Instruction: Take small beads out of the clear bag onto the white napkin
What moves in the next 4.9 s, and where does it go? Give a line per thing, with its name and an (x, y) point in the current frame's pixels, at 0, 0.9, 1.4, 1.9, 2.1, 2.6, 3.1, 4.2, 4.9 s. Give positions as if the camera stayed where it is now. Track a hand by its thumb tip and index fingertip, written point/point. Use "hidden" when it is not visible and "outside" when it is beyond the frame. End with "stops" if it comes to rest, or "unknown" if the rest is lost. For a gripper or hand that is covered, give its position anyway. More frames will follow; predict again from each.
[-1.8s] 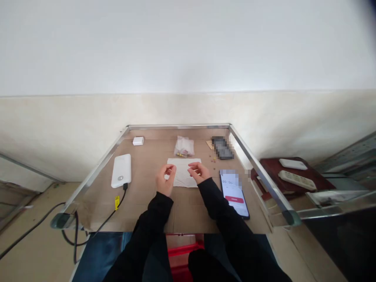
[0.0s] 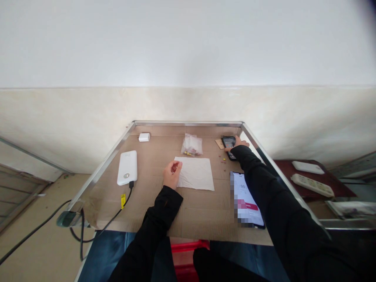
smartphone with lit screen: (247, 201) (244, 197) (247, 186) stops
small clear plastic bag: (192, 145) (192, 145) (192, 145) (192, 145) (192, 145) (192, 146) (195, 146) (177, 156) (177, 155)
left hand: (181, 163)/(181, 164) (179, 163)/(179, 164) (179, 162)/(179, 164) (180, 159)/(180, 160) (179, 159)/(179, 159) (179, 158)/(179, 159) (181, 155)/(181, 156) (176, 155)/(171, 152) (185, 159)/(183, 159)
right hand: (224, 150)/(236, 136) (234, 205)/(259, 192) (240, 194)/(260, 177) (208, 163)/(208, 157) (202, 153)/(201, 147) (199, 152)/(198, 152) (198, 151)/(197, 151) (188, 161)/(187, 157) (187, 160)/(187, 162)

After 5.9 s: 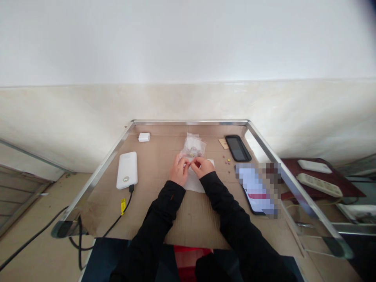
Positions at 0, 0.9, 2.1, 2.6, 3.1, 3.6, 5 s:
small clear plastic bag: (186, 158) (186, 160) (185, 151) (178, 151) (167, 159) stops
left hand: (190, 163)/(190, 164) (188, 160)/(188, 162) (183, 157)/(179, 151) (168, 153)/(169, 149) (173, 166)/(162, 160) (187, 174)/(190, 165) (178, 166)/(171, 157)
right hand: (191, 163)/(193, 167) (196, 163)/(197, 167) (194, 154)/(190, 158) (195, 153)/(198, 163) (191, 163)/(195, 168) (191, 165)/(193, 167) (196, 168)/(197, 157)

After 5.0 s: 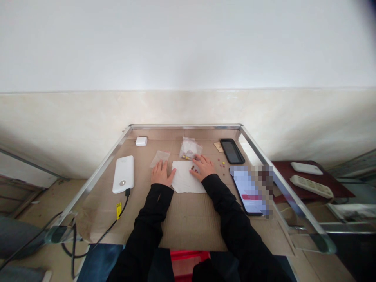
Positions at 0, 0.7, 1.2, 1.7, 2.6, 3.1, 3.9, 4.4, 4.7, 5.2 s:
small clear plastic bag: (191, 149) (195, 152) (191, 157) (188, 160) (173, 161) (184, 161) (187, 160) (187, 158) (187, 158) (194, 159)
left hand: (174, 170)/(167, 161) (179, 157)/(179, 155) (182, 161)/(182, 159) (181, 161)/(181, 162) (176, 161)/(175, 161) (187, 169)/(188, 169) (182, 162)/(179, 158) (182, 161)/(181, 163) (182, 161)/(181, 163) (185, 164)/(185, 164)
right hand: (191, 171)/(192, 160) (202, 157)/(202, 153) (199, 159)/(201, 155) (196, 162)/(197, 158) (191, 164)/(189, 161) (188, 167)/(185, 169) (197, 161)/(194, 161) (199, 157)/(199, 158) (197, 159)/(196, 162) (196, 158)/(191, 161)

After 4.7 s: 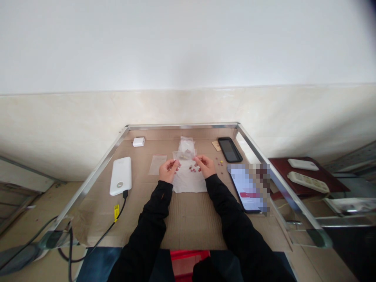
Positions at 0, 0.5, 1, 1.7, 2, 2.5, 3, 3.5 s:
small clear plastic bag: (185, 157) (192, 158) (197, 152) (186, 166) (188, 167) (187, 167) (187, 164) (159, 161)
left hand: (179, 161)/(179, 162) (183, 163)/(182, 163) (177, 160)/(181, 161) (181, 164)/(179, 160) (182, 165)/(180, 161) (183, 165)/(181, 161) (179, 163)/(177, 159) (155, 162)/(153, 158)
right hand: (194, 158)/(194, 161) (193, 157)/(188, 160) (206, 151)/(200, 153) (193, 157)/(198, 169) (196, 154)/(201, 166) (194, 155)/(201, 167) (199, 154)/(203, 165) (191, 162)/(195, 170)

